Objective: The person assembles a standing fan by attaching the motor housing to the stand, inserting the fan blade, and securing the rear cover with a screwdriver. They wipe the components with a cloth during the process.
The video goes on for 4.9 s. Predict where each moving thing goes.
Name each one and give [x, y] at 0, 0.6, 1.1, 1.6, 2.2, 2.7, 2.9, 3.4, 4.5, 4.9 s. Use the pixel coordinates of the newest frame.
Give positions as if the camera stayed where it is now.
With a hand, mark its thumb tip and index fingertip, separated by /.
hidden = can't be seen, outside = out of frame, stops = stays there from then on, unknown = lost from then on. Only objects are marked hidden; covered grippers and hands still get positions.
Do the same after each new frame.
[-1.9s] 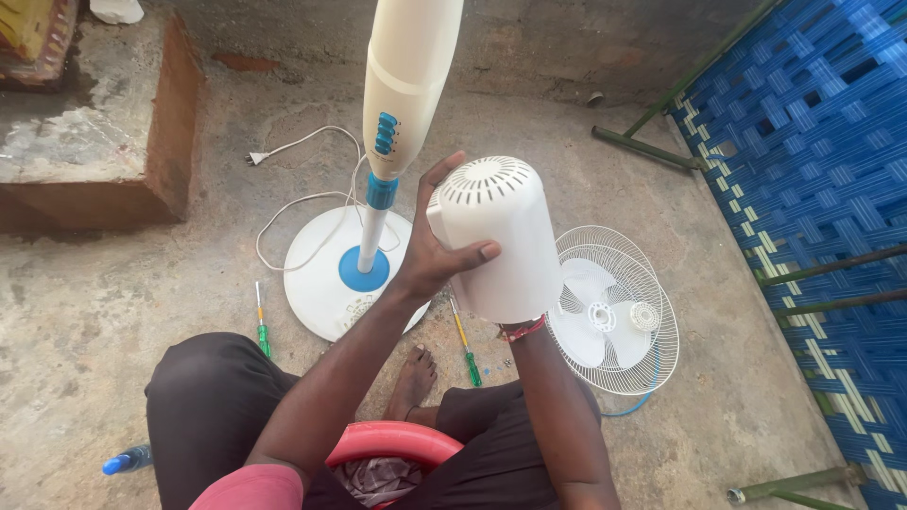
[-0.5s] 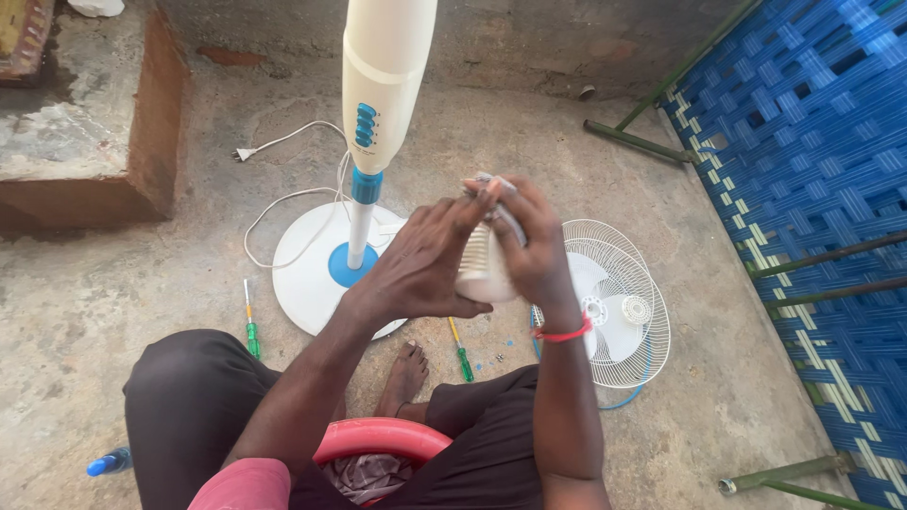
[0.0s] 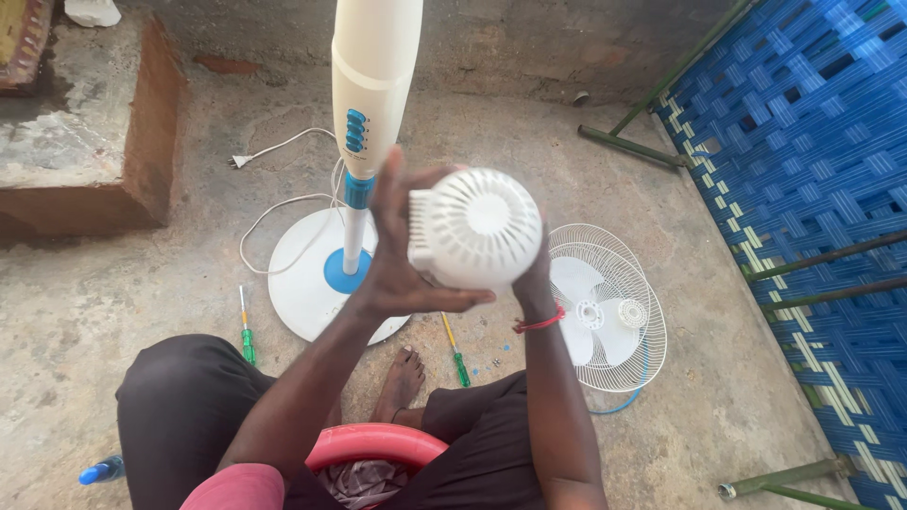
white plastic motor housing: [479, 231] [423, 194] [432, 206] [459, 237] [440, 248] [466, 257] [484, 217] [463, 224] [343, 208] [315, 208]
grey wiping cloth: [490, 198] [487, 181] [507, 187] [547, 206] [580, 232] hidden hidden hidden [434, 272] [514, 228]
left hand: [490, 294]/[392, 152] [454, 242]/[382, 132] [403, 229]/[346, 148] [415, 270]/[395, 146] [374, 281]/[396, 159] [437, 262]/[451, 179] [464, 211]/[461, 139] [455, 207]/[452, 150] [280, 193]/[294, 118] [216, 210]/[268, 115]
right hand: [541, 207]/[501, 192] [478, 234]/[487, 185] [518, 209]/[501, 174] [520, 211]/[527, 202] [582, 258]/[597, 207] [451, 270]/[447, 247] [453, 244]/[452, 219] [448, 256]/[439, 228] [454, 272]/[431, 260] [510, 227]/[517, 204]

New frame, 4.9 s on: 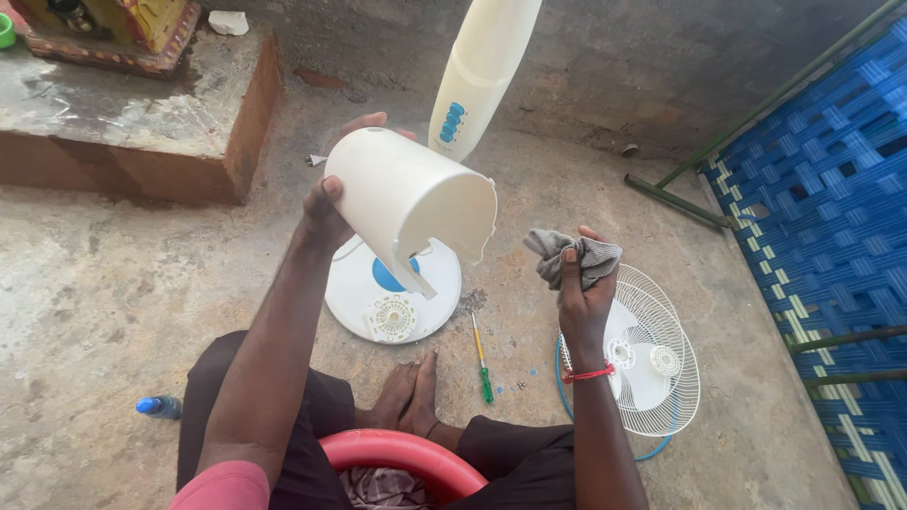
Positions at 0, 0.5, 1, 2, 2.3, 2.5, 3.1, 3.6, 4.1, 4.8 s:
white plastic motor housing: [408, 203] [446, 237] [456, 260] [473, 271] [492, 258] [506, 253] [521, 194] [554, 233] [532, 277] [520, 292]
grey wiping cloth: [572, 256] [466, 299] [506, 298] [577, 296] [589, 280] [606, 264] [515, 259] [559, 244] [596, 231] [583, 242]
left hand: [335, 187]/[384, 117] [393, 213]/[433, 149] [420, 236]/[458, 185] [421, 264]/[462, 213] [434, 230]/[478, 237] [446, 233]/[482, 234] [484, 205]/[488, 185] [518, 243]/[520, 197] [488, 308]/[520, 190] [487, 261]/[504, 239]
right hand: [569, 254]/[579, 235] [493, 303]/[474, 289] [451, 304]/[447, 273] [550, 300]/[545, 285] [568, 273]/[568, 263] [597, 252]/[598, 236] [494, 287]/[496, 246] [595, 272]/[550, 237] [553, 273]/[602, 253] [537, 284]/[530, 265]

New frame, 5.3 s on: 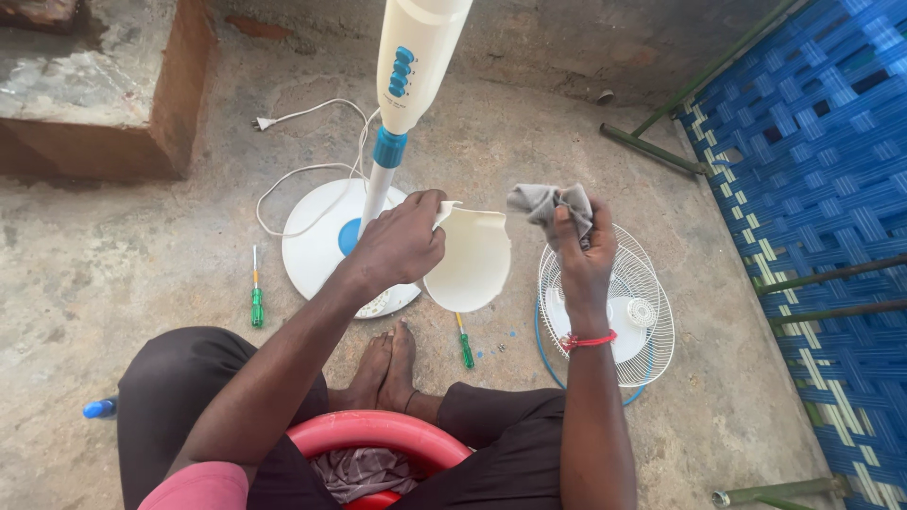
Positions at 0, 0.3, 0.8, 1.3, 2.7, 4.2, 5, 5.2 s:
white plastic motor housing: [465, 259] [455, 272] [453, 285] [450, 289] [457, 312] [478, 255] [512, 235] [542, 219]
grey wiping cloth: [550, 210] [480, 238] [472, 242] [459, 247] hidden [548, 228] hidden hidden
left hand: [435, 230]/[438, 199] [435, 240]/[431, 215] [438, 249]/[426, 221] [440, 250]/[425, 233] [448, 275]/[441, 260] [439, 211]/[457, 194] [470, 201]/[490, 163] [492, 218]/[511, 176]
right hand: [556, 213]/[558, 196] [474, 252]/[479, 227] [467, 241]/[485, 221] [457, 247]/[459, 235] [469, 252]/[475, 245] [576, 215]/[545, 211] [586, 227]/[533, 201] [596, 244]/[533, 209]

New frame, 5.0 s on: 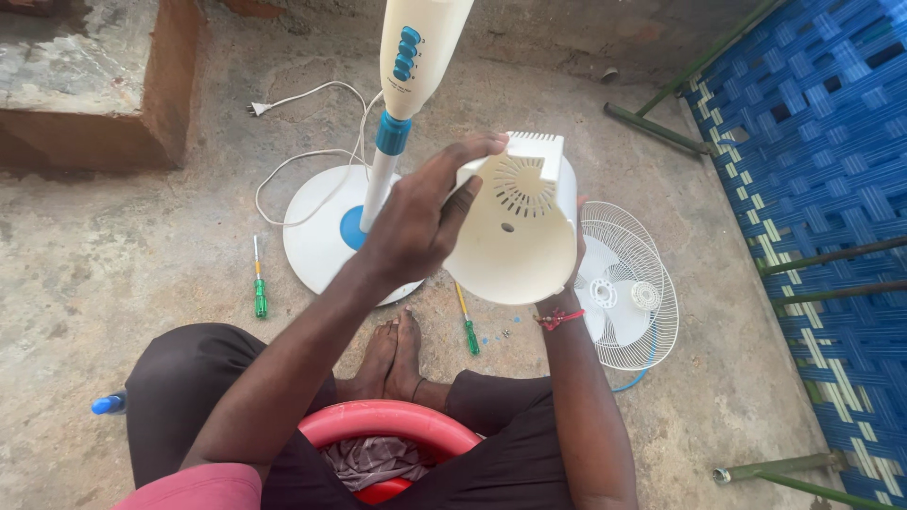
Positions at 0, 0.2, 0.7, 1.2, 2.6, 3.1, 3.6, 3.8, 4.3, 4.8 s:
white plastic motor housing: [516, 221] [547, 204] [503, 208] [437, 203] outside hidden hidden hidden hidden hidden
grey wiping cloth: hidden hidden hidden [509, 253] outside outside [417, 2] [403, 8] outside hidden
white and blue pedestal fan stand: [395, 122] [395, 122] [395, 122] [395, 122] [382, 122] [377, 134] [332, 182] [328, 162] [310, 150] [310, 150]
left hand: [475, 186]/[495, 146] [497, 204]/[519, 160] [457, 253]/[461, 109] [370, 215]/[392, 74] outside unknown
right hand: [591, 212]/[536, 185] [601, 230]/[536, 193] [513, 253]/[542, 190] [478, 297]/[497, 192] outside [410, 5]/outside [367, 54]/outside [371, 43]/outside outside unknown

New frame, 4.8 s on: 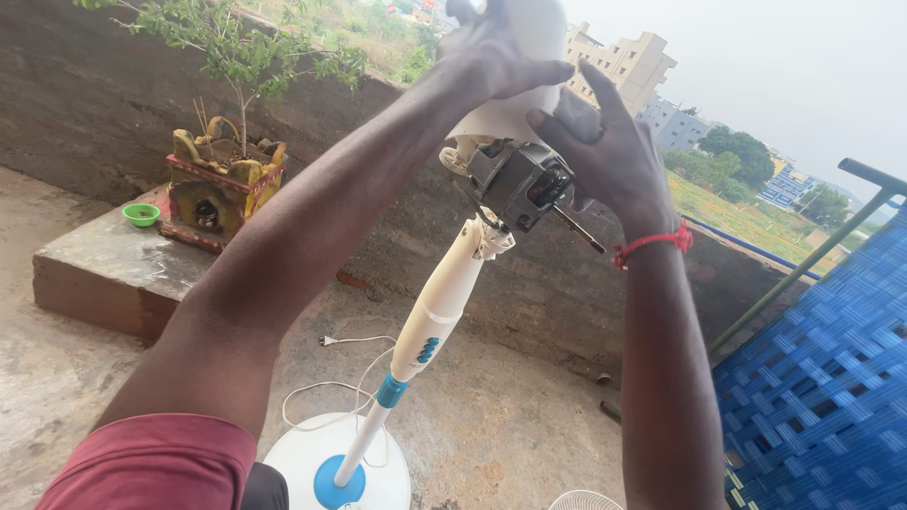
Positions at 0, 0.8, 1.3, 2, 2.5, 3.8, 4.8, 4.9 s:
white plastic motor housing: [517, 71] [487, 132] [482, 159] [506, 173] [515, 176] [513, 188] [555, 265] [555, 265]
grey wiping cloth: [575, 113] [565, 119] [578, 123] [632, 244] [615, 266] [598, 304] [399, 417] [400, 417]
white and blue pedestal fan stand: [398, 380] [398, 380] [398, 380] [398, 380] [402, 385] [404, 393] [396, 400] [398, 401]
left hand: [567, 74]/outside [501, 91]/[433, 72] [469, 130]/[427, 92] [469, 158]/[463, 96] [511, 126]/[502, 109] [446, 121]/[448, 147] [464, 352]/[455, 306] [463, 355]/[458, 306]
right hand: [529, 115]/[584, 58] [527, 124]/[541, 116] [550, 133]/[555, 117] [607, 235]/[649, 161] [597, 247]/[595, 246] [587, 275]/[597, 259] [367, 406]/[384, 400] [369, 406]/[379, 401]

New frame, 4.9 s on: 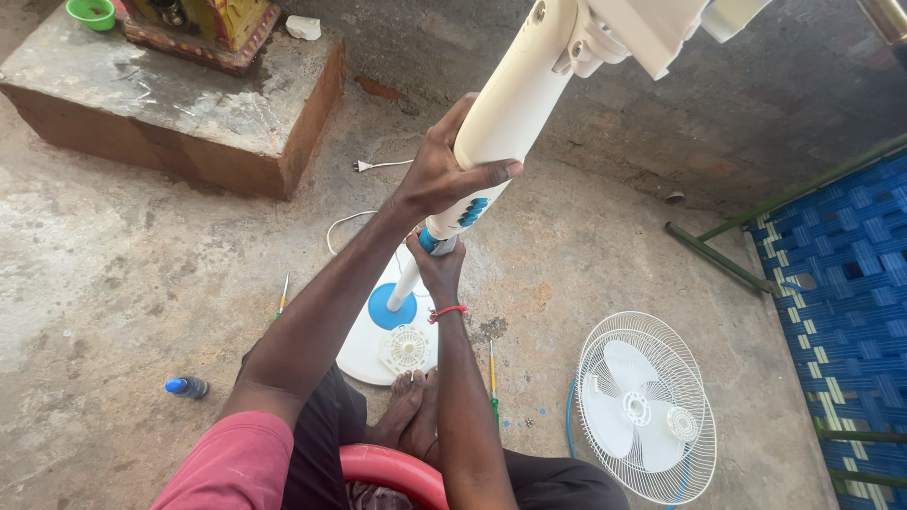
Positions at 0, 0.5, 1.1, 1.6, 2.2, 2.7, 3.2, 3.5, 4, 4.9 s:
grey wiping cloth: [444, 246] [440, 253] [442, 253] [521, 275] [568, 281] [560, 277] [528, 278] [532, 283] [534, 275] [553, 272]
white and blue pedestal fan stand: [439, 231] [439, 236] [443, 236] [527, 258] [530, 250] [525, 247] [523, 252] [522, 254] [525, 252] [533, 253]
left hand: [517, 175]/[509, 110] [513, 180]/[509, 110] [513, 186]/[513, 110] [622, 235]/[627, 136] [625, 197]/[627, 108] [627, 203]/[628, 108] [633, 210]/[633, 112] [634, 208]/[634, 112] [630, 210]/[629, 113] [658, 186]/[657, 112]
right hand: [409, 236]/[420, 231] [405, 251]/[417, 245] [413, 239]/[421, 237] [509, 244]/[528, 249] [567, 266]/[559, 251] [550, 230]/[551, 243] [560, 239]/[546, 241] [556, 240]/[542, 246] [551, 248]/[541, 242] [559, 249]/[560, 228]

